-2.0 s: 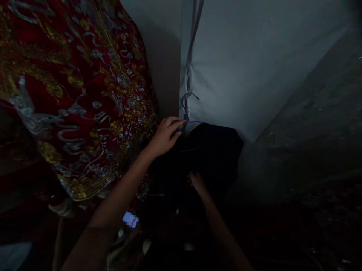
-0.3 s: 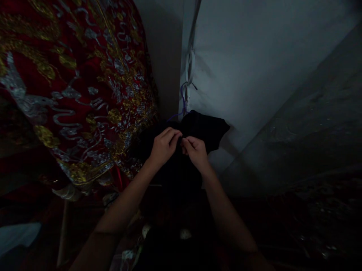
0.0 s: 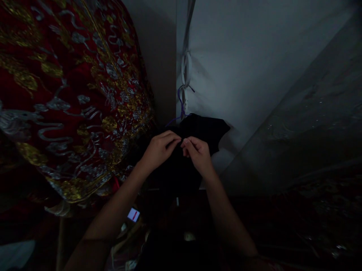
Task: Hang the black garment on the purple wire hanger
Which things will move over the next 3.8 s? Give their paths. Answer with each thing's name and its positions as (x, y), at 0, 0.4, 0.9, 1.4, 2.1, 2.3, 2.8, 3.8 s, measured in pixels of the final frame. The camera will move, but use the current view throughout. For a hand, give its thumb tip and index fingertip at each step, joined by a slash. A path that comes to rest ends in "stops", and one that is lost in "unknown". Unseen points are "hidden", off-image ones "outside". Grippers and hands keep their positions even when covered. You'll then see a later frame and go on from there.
black garment: (181, 158) (180, 156) (184, 160) (174, 161) (187, 200) (192, 197) (176, 190) (187, 181)
purple wire hanger: (181, 117) (181, 117) (181, 117) (181, 117) (181, 117) (181, 117) (181, 117) (202, 128)
left hand: (178, 139)/(182, 140) (180, 141)/(182, 143) (182, 143)/(186, 142) (126, 163)/(125, 165) (175, 174)/(174, 160) (181, 182)/(182, 172) (157, 188)/(151, 197) (148, 155)/(147, 153)
right hand: (183, 140)/(181, 148) (182, 141)/(181, 150) (188, 140)/(186, 150) (183, 175)/(186, 184) (189, 176)/(186, 180) (184, 166)/(186, 168) (193, 155)/(185, 151) (205, 152)/(202, 150)

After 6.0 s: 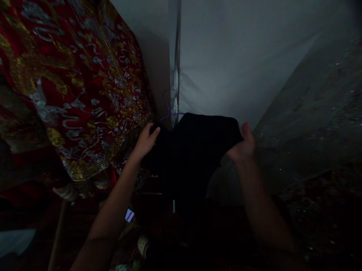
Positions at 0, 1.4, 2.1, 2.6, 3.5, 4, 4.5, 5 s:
black garment: (189, 158) (172, 157) (166, 164) (163, 162) (181, 162) (176, 160) (175, 156) (172, 157)
purple wire hanger: (170, 116) (186, 113) (176, 122) stops
left hand: (159, 129)/(158, 126) (161, 183)/(159, 175) (162, 190)/(165, 189) (160, 191)/(162, 191) (177, 201)/(178, 196) (181, 189)/(184, 187) (176, 134)/(177, 135) unknown
right hand: (243, 125)/(215, 126) (194, 140)/(202, 112) (169, 185)/(167, 186) (168, 184)/(166, 179) (176, 200)/(176, 206) (186, 139)/(183, 144) (181, 141)/(181, 148) (178, 167)/(176, 170)

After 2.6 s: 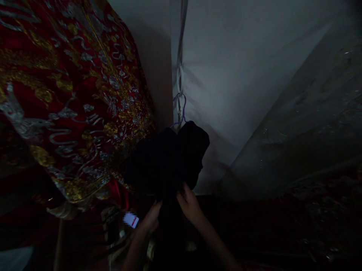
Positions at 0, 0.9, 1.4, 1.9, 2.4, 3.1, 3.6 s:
black garment: (169, 167) (189, 166) (185, 165) (184, 163) (179, 162) (197, 212) (189, 197)
left hand: (169, 199)/(170, 198) (189, 209)/(188, 203) (191, 196)/(194, 193) (185, 138)/(186, 140) unknown
right hand: (176, 191)/(174, 185) (189, 210)/(189, 215) (196, 143)/(192, 149) (188, 145)/(189, 152) (186, 172)/(185, 176) (192, 184)/(185, 181) (196, 148)/(191, 147)

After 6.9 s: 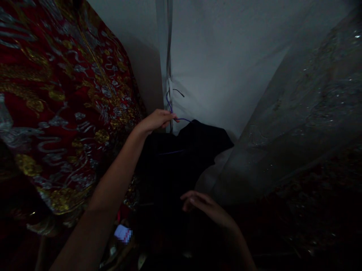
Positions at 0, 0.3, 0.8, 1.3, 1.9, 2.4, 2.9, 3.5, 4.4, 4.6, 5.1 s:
black garment: (178, 166) (183, 164) (172, 165) (170, 165) (168, 163) (169, 167) (167, 176) (187, 217) (172, 186) (169, 186) (178, 171)
purple wire hanger: (173, 122) (173, 131) (170, 132) (170, 132) (170, 132) (170, 132) (170, 132) (170, 132) (176, 137) (175, 139) (171, 132)
left hand: (177, 115)/(176, 123) (176, 125)/(175, 133) (163, 188)/(164, 185) (174, 194)/(175, 192) (164, 171)/(164, 165) (161, 149)/(163, 151) (134, 178)/(139, 182) (176, 185)/(176, 178) (151, 166)/(153, 170) (152, 156)/(155, 150) (137, 142)/(140, 141)
right hand: (189, 196)/(182, 199) (176, 168)/(177, 182) (179, 191)/(181, 201) (174, 185)/(176, 197) (169, 151)/(168, 162) (169, 159)/(170, 168) (171, 186)/(174, 198) (181, 185)/(177, 188) (185, 156)/(184, 157) (183, 161)/(180, 159) (208, 142)/(206, 142)

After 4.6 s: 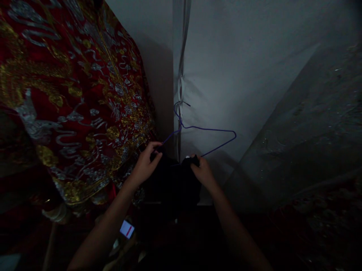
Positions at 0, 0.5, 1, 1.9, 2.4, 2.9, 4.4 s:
black garment: (175, 187) (186, 173) (194, 171) (182, 166) (179, 205) (185, 189) (175, 169)
purple wire hanger: (186, 139) (182, 131) (180, 130) (160, 122) (193, 174) (195, 137) (183, 130)
left hand: (160, 155)/(163, 149) (145, 140)/(149, 140) (158, 139)/(157, 134) (155, 125)/(158, 130) (201, 166)/(202, 164) unknown
right hand: (191, 162)/(187, 160) (219, 145)/(216, 145) (225, 136)/(216, 138) (243, 145)/(228, 133) (202, 160)/(203, 149) (244, 148)/(234, 149) (184, 196)/(186, 208)

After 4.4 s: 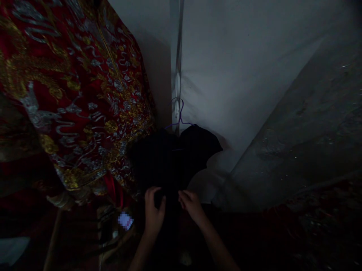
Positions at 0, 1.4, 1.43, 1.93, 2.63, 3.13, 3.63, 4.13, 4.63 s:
black garment: (171, 164) (173, 163) (173, 163) (173, 161) (182, 170) (182, 223) (192, 212) (176, 193) (173, 175)
left hand: (161, 197)/(158, 188) (175, 139)/(180, 140) (175, 140)/(180, 140) (168, 137)/(170, 137) (151, 169)/(154, 168) (182, 188)/(184, 190) (180, 217)/(180, 217) (156, 215)/(154, 211) (153, 157)/(151, 155)
right hand: (178, 189)/(179, 201) (178, 140)/(176, 148) (177, 141)/(176, 149) (172, 147)/(172, 155) (178, 179)/(180, 190) (175, 205)/(172, 197) (199, 174)/(203, 175) (188, 150)/(187, 153) (197, 151)/(196, 155)

